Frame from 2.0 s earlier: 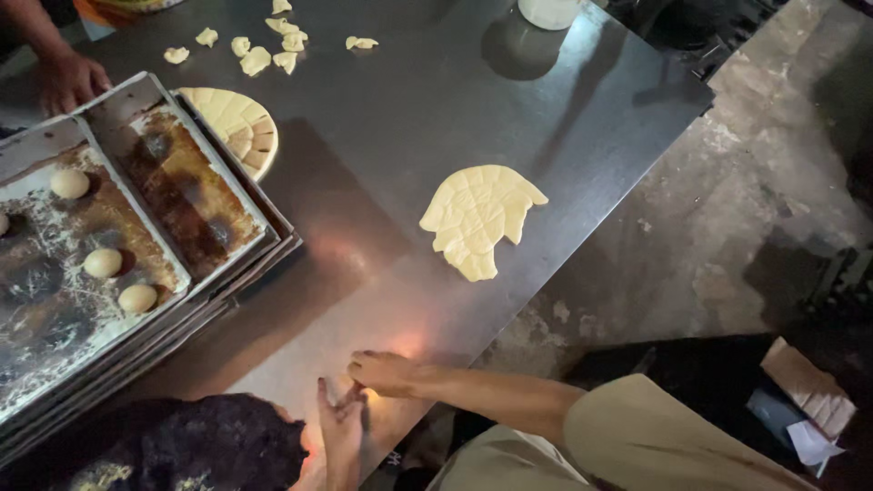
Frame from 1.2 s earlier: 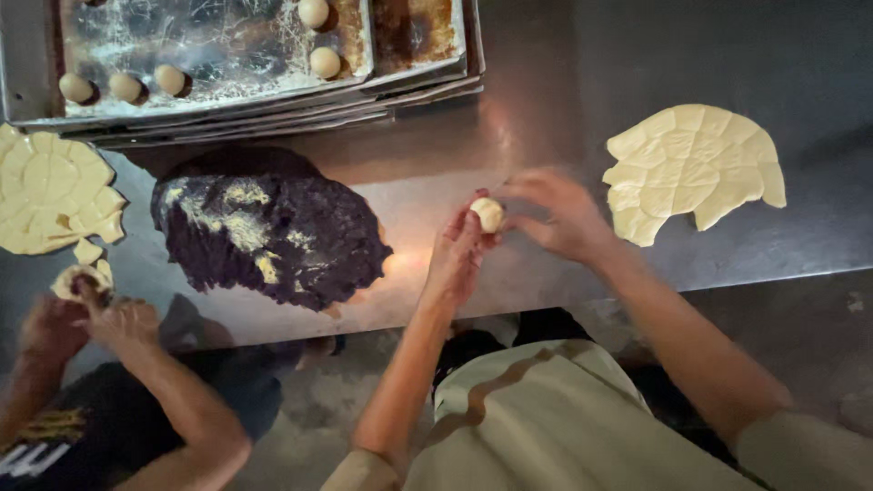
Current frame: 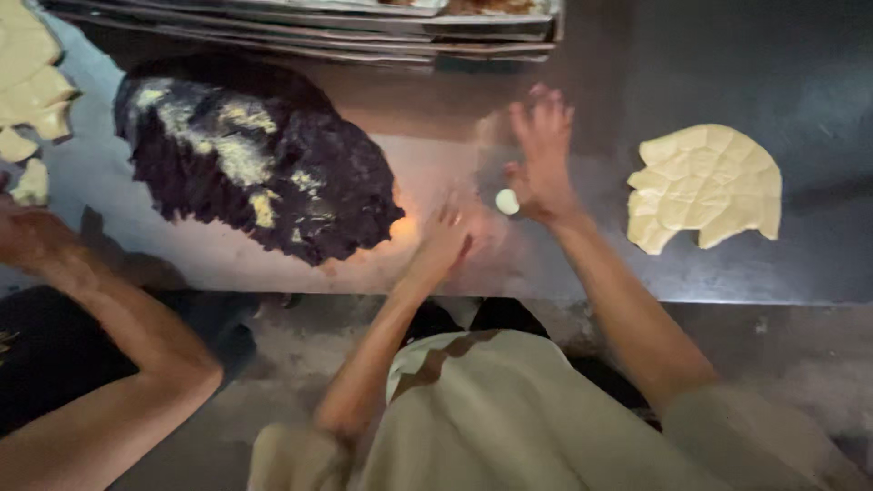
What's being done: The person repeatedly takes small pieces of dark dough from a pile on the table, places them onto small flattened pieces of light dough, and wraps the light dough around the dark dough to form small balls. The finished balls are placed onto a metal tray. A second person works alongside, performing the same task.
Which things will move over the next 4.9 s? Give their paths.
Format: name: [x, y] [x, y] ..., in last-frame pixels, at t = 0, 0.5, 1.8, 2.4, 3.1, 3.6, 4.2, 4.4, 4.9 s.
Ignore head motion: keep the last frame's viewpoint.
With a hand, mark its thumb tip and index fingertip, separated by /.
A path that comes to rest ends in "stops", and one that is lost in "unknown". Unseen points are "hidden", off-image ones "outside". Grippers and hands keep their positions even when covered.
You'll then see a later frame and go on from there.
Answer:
light dough ball: [507, 202] hidden hidden outside stops
light dough piece: hidden hidden hidden hidden hidden hidden [671, 311] [568, 264] [373, 320]
left hand: [482, 242]/[477, 193] [322, 316]/[320, 293] [300, 405]/[301, 388] [480, 212]/[485, 199] [575, 257]/[576, 248] [561, 265]/[562, 254] [527, 284]/[535, 277] [507, 267]/[527, 276] [369, 313]/[373, 294]
right hand: [502, 169]/[517, 114] [466, 208]/[464, 168] unknown

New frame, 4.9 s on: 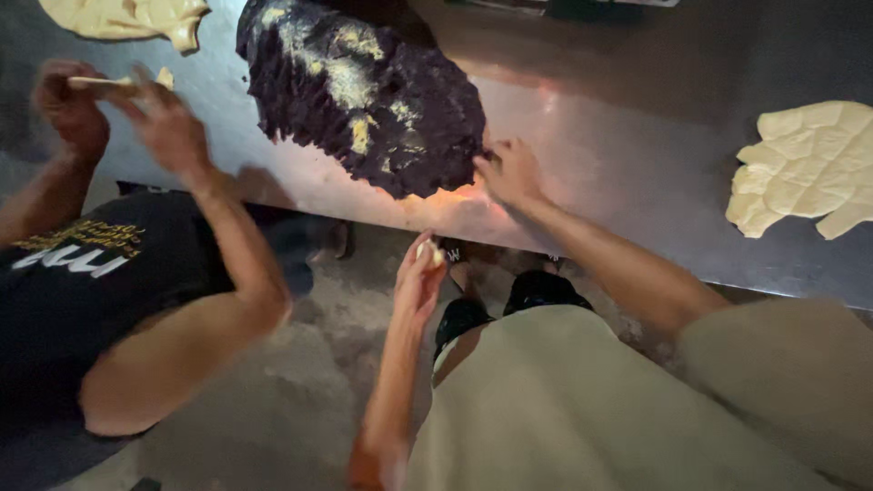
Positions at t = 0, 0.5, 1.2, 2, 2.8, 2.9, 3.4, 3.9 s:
light dough piece: [430, 254] [423, 257] [441, 257] [492, 146] [608, 145] [608, 148] [583, 180] [589, 182]
dark dough piece: hidden [487, 154] [496, 147] [515, 121] [609, 147] [604, 155] [584, 182] hidden
left hand: [427, 246]/[432, 231] [421, 252]/[428, 243] [418, 246]/[434, 245] [476, 155]/[484, 144] [599, 156]/[593, 127] [596, 151]/[594, 125] [576, 187]/[579, 175] [588, 178]/[579, 173]
right hand: [476, 158]/[485, 141] [473, 166]/[483, 137] [489, 149]/[488, 138] [534, 179]/[521, 141] [632, 164]/[625, 132] [624, 166]/[625, 136] [582, 178]/[579, 160] [588, 176]/[587, 165]

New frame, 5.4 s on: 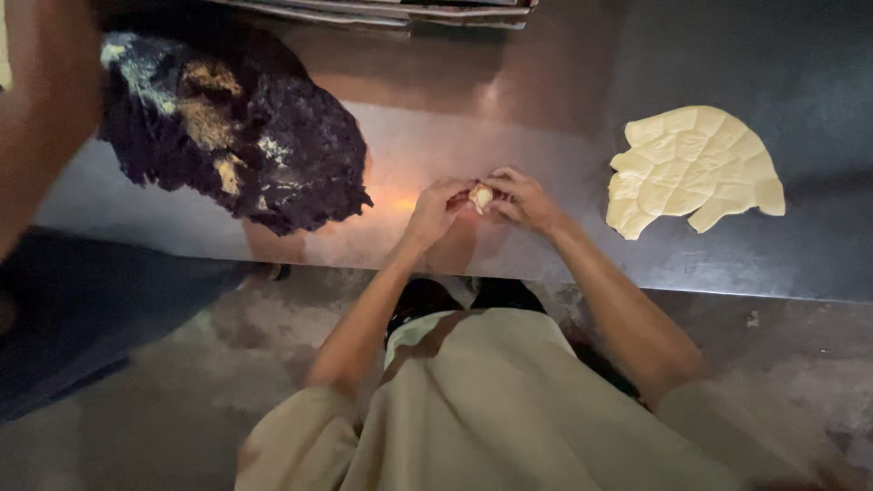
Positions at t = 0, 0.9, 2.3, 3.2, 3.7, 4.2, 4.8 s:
left hand: [468, 201]/[474, 181] [472, 199]/[475, 185] [482, 180]/[489, 163] [495, 194]/[498, 171] [503, 205]/[493, 179] [466, 218]/[445, 179] [296, 295]/[270, 275]
right hand: [490, 208]/[483, 181] [485, 194]/[484, 185] [538, 189]/[528, 168] [533, 202]/[525, 182] [567, 184]/[567, 153] [505, 166]/[512, 106] [454, 173]/[468, 131]

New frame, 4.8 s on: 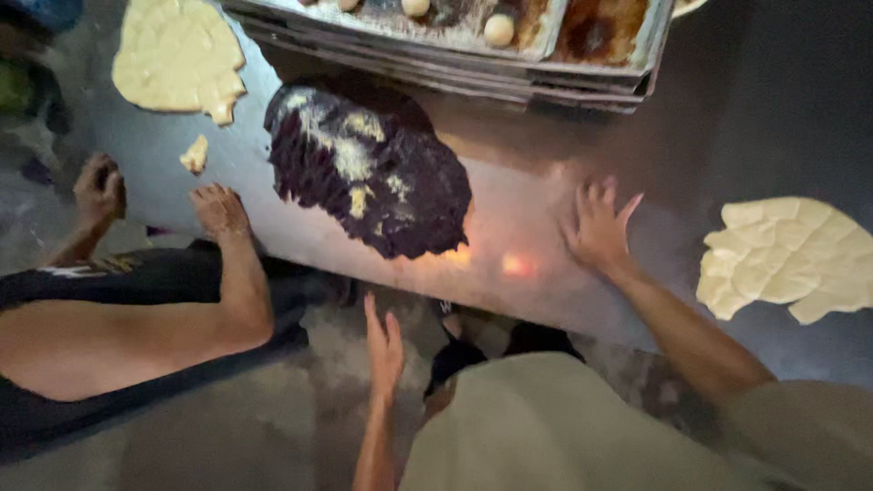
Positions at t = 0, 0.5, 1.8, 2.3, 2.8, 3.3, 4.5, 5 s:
light dough piece: [573, 249] [573, 249] hidden outside outside outside hidden hidden
light dough piece: hidden hidden hidden hidden hidden hidden [403, 315] [408, 296]
left hand: [391, 315]/[370, 294] [405, 292]/[393, 270] [346, 353]/[350, 345] [500, 285]/[505, 273] [689, 254]/[688, 235] [681, 252]/[679, 248] [394, 303]/[399, 296] [388, 281]/[413, 277]
right hand: [550, 230]/[568, 194] [610, 179]/[642, 111] unknown

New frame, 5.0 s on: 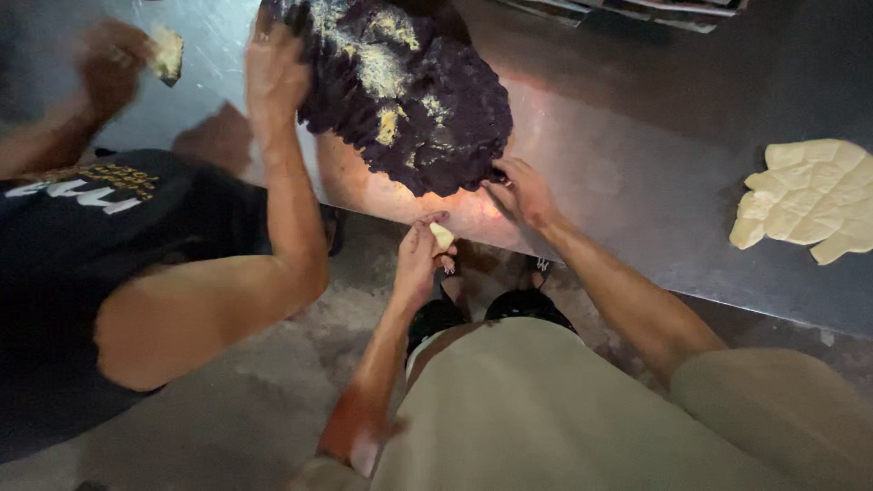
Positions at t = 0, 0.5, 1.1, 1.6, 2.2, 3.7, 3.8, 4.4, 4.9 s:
light dough piece: [441, 236] [431, 250] [442, 250] [427, 233] [440, 249] [580, 176] [582, 178] [605, 206] [575, 208]
dark dough piece: [496, 175] [509, 162] [512, 168] [509, 175] [518, 175] [584, 184] [585, 186] [602, 209] hidden
left hand: [421, 219]/[445, 216] [417, 218]/[432, 229] [428, 225]/[441, 229] [406, 207]/[429, 230] [446, 253]/[439, 236] [587, 191]/[576, 167] [586, 189]/[573, 166] [596, 211]/[594, 188] [574, 209]/[570, 193]
right hand: [485, 186]/[493, 162] [490, 169]/[502, 155] [493, 174]/[504, 167] [505, 192]/[510, 172] [515, 193]/[525, 168] [601, 179]/[588, 165] [604, 180]/[592, 175] [615, 206]/[606, 194] [585, 214]/[576, 198]

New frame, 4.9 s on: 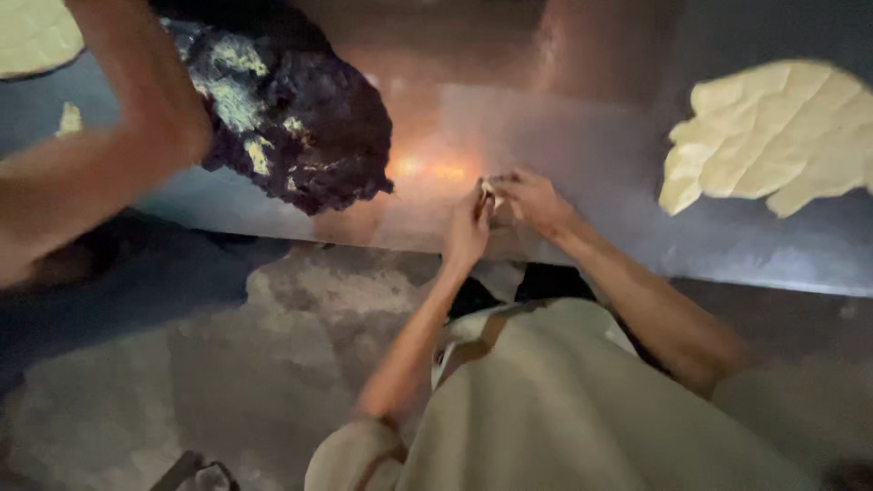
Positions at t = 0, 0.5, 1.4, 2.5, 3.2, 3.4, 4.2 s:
light dough piece: [491, 192] [478, 184] [478, 171] [483, 171] [488, 156] [485, 153] [510, 146]
left hand: [487, 195]/[484, 176] [474, 185]/[474, 172] [473, 164]/[472, 152] [476, 172]/[479, 152] [485, 169]/[474, 127] [479, 173]/[460, 125] [499, 149]/[509, 128]
right hand: [503, 196]/[489, 181] [486, 196]/[486, 180] [487, 170]/[489, 161] [494, 173]/[488, 157] [500, 162]/[493, 147] [492, 165]/[491, 150] [544, 136]/[538, 115]

